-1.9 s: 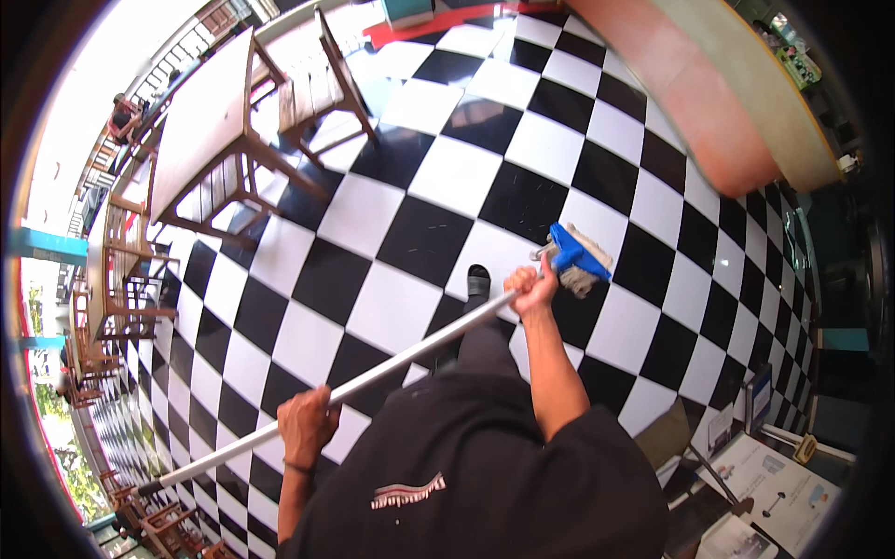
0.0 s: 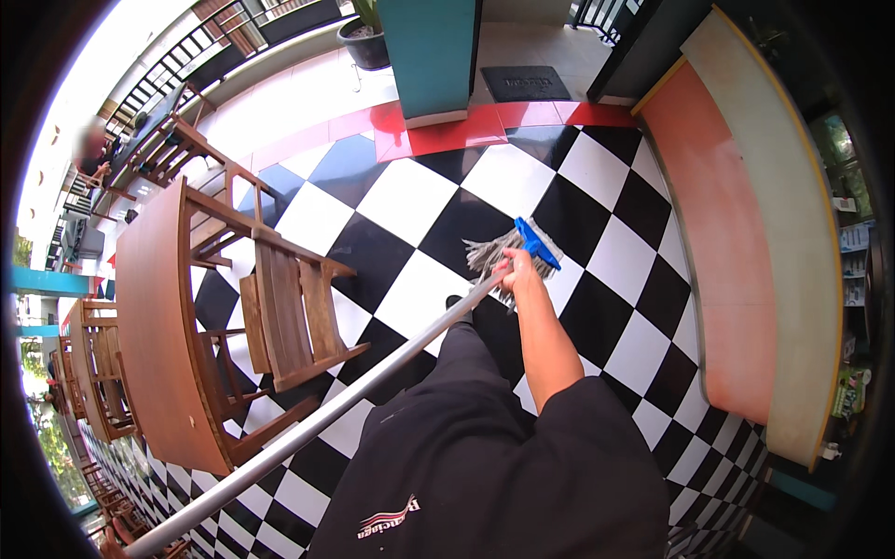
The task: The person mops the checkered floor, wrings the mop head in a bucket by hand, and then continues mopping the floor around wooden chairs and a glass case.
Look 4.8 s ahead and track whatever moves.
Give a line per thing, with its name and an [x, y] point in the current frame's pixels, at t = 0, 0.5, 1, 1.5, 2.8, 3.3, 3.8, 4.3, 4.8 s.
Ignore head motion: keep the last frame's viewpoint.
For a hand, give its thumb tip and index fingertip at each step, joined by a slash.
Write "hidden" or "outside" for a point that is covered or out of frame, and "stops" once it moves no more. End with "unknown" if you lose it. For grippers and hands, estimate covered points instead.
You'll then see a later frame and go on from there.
string mop with blue clamp and silver handle: [406, 352] [453, 227] [444, 295] [514, 340] [538, 239] [514, 339] [561, 235] [535, 204] [493, 337]
right hand: [502, 249]/[506, 257] [460, 214]/[464, 220] [417, 306]/[417, 311] [537, 446]/[533, 461] [540, 310]/[531, 333] [498, 487]/[492, 498] [563, 304]/[554, 330] [530, 248]/[522, 267] [524, 490]/[525, 500]

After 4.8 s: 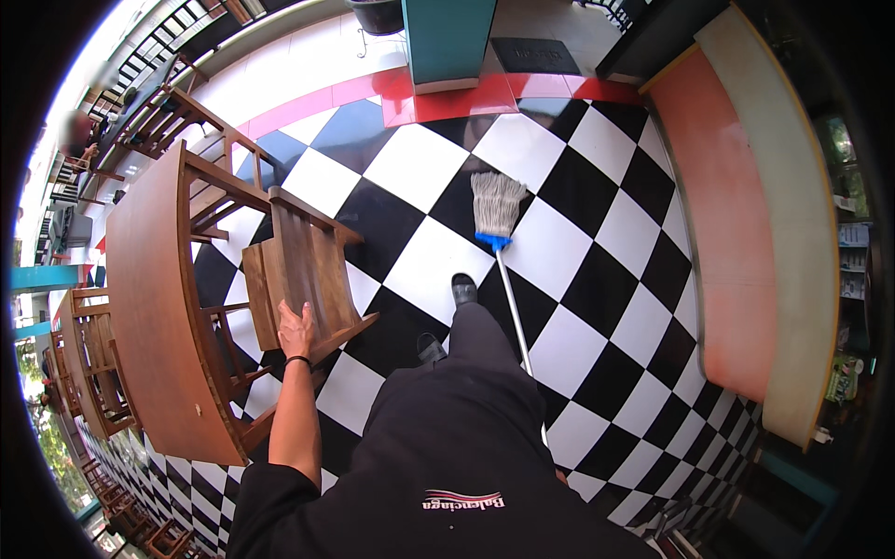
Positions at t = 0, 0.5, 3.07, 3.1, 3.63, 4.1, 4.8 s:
string mop with blue clamp and silver handle: [513, 307] [525, 246] [477, 404] [477, 413] [473, 344] [419, 201] [463, 388]
left hand: [306, 304]/[283, 299] [303, 319]/[290, 315] [292, 262]/[276, 252] [292, 261]/[275, 250] [302, 288]/[282, 278] [302, 295]/[285, 286] [271, 311]/[265, 307]
right hand: [546, 461]/[544, 472] [570, 347]/[575, 367] [502, 524]/[504, 532] [504, 531]/[506, 539] [511, 469]/[516, 480] [431, 235]/[428, 256] [483, 495]/[487, 504]

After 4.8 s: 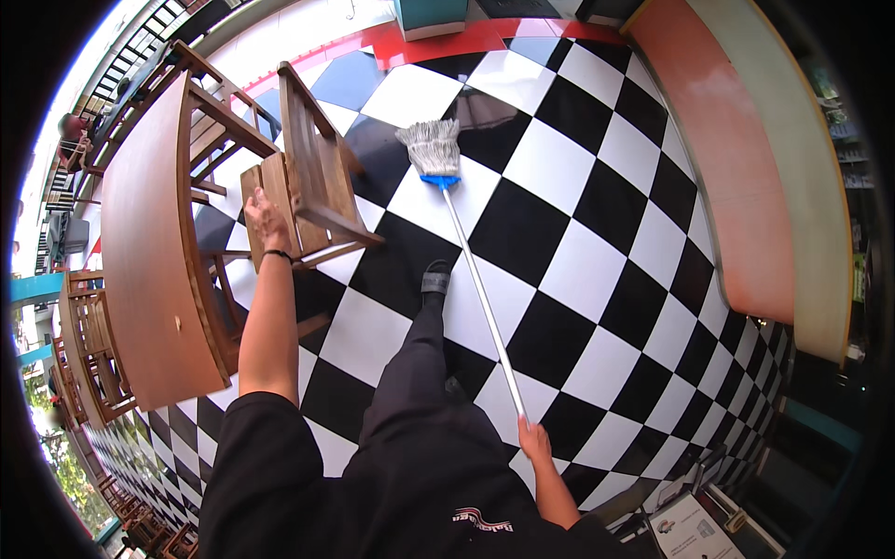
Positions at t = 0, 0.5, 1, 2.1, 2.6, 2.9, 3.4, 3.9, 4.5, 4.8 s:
string mop with blue clamp and silver handle: [478, 286] [497, 387] [472, 259] [459, 402] [438, 324] [393, 191] [439, 297] [453, 423] [486, 347] [521, 210]
left hand: [258, 192]/[253, 203] [361, 428]/[340, 417] [345, 327]/[333, 322] [333, 435]/[322, 430] [315, 402]/[306, 399] [292, 372]/[285, 367] [304, 415]/[295, 408] [341, 425]/[328, 412] [312, 391]/[301, 379] [284, 358]/[276, 349]
right hand: [521, 415]/[526, 430] [529, 534]/[531, 544] [498, 346]/[503, 373] [503, 531]/[507, 542] [471, 433]/[479, 448] [432, 265]/[439, 284] [470, 392]/[476, 397] outside [464, 450]/[459, 461] [496, 259]/[489, 274]

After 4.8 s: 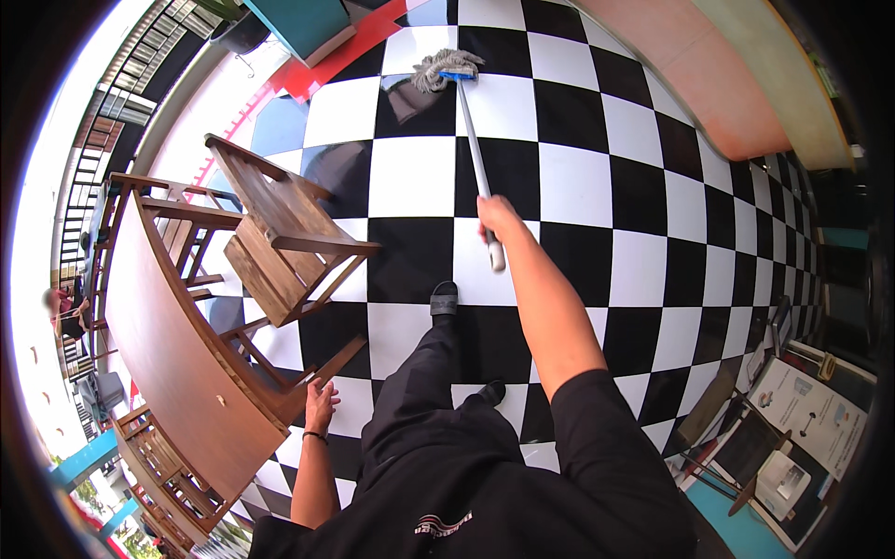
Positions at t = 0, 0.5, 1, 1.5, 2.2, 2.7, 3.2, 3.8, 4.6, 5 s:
string mop with blue clamp and silver handle: [474, 148] [509, 242] [512, 390] [526, 348] [549, 193] [525, 373] [520, 400] [587, 190] [533, 388] [502, 422]
left hand: [330, 386]/[322, 383] [359, 409]/[348, 404] [394, 435]/[379, 428] [381, 402]/[367, 394] [349, 389]/[340, 383] [373, 424]/[359, 416] [392, 399]/[379, 387] [345, 356]/[333, 349] [374, 416]/[362, 408] [407, 398]/[395, 384]
right hand: [475, 203]/[476, 219] [543, 342]/[545, 363] [517, 547]/[516, 555] [521, 474]/[517, 489] [563, 269]/[558, 281] [515, 502]/[515, 503] [488, 537]/[486, 543] [585, 245]/[573, 265] [508, 502]/[506, 506] [456, 544]/[449, 550]

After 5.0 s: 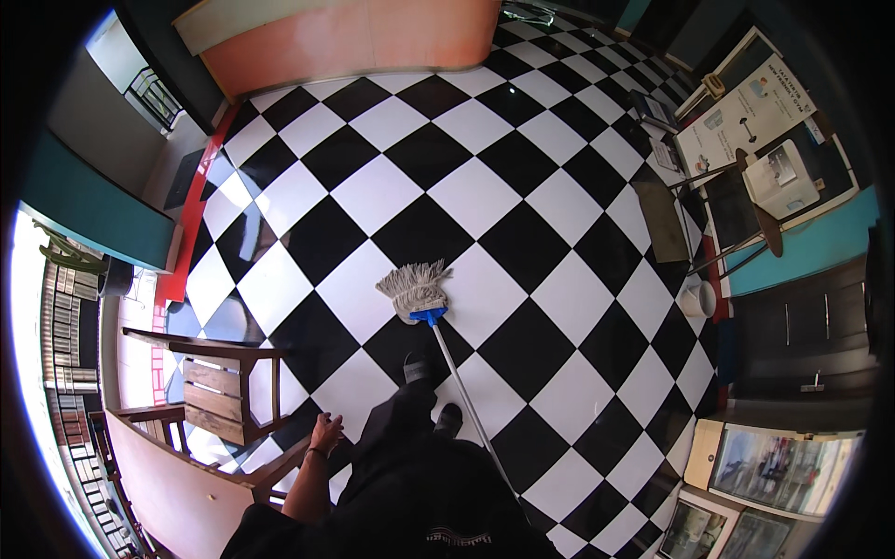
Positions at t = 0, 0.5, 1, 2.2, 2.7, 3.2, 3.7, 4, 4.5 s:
string mop with blue clamp and silver handle: [463, 391] [419, 258] [444, 290] [512, 358] [516, 289] [541, 456] [546, 468] [554, 390] [566, 328]
left hand: [340, 418]/[331, 417] [336, 416]/[329, 418] [353, 457]/[342, 458] [392, 469]/[374, 466] [377, 495]/[364, 495] [424, 507]/[405, 502] [433, 500]/[413, 495] [422, 478]/[404, 475] [411, 474]/[397, 471]
right hand: [531, 526]/[536, 538] [460, 329]/[469, 351] [502, 354]/[507, 359] [541, 445]/[544, 462] [548, 344]/[550, 354] [573, 555]/outside outside [568, 466]/[566, 486] [590, 390]/[588, 400]

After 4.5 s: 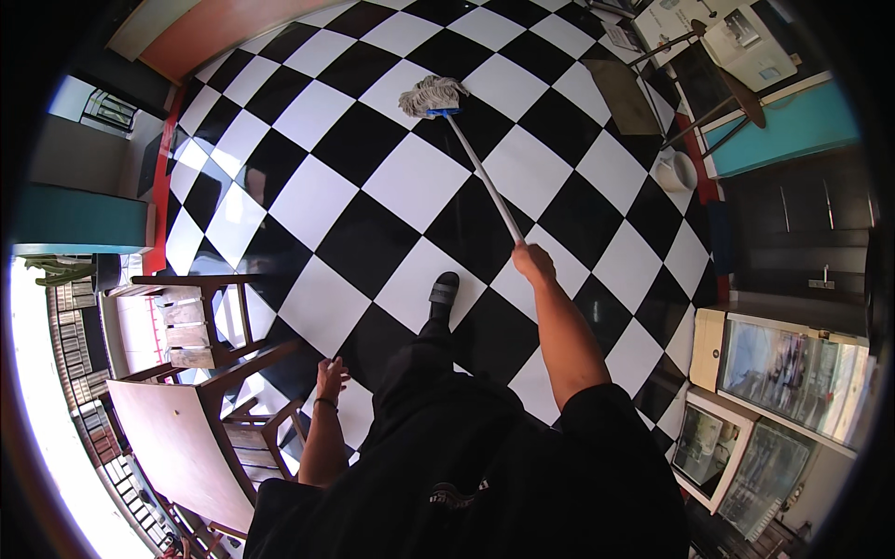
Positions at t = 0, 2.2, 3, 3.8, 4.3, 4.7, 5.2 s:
string mop with blue clamp and silver handle: [482, 173] [544, 236] [535, 463] [623, 291] [640, 299] [585, 430] [583, 417]
left hand: [342, 355]/[336, 356] [530, 363]/[511, 341] outside [623, 415]/[626, 408] [663, 394]/[660, 397] outside outside
right hand: [525, 242]/[530, 258] [507, 291]/[529, 265] [513, 485]/[519, 477] [587, 287]/[588, 285] [602, 287]/[609, 278] [553, 463]/[550, 452] [550, 460]/[549, 454]

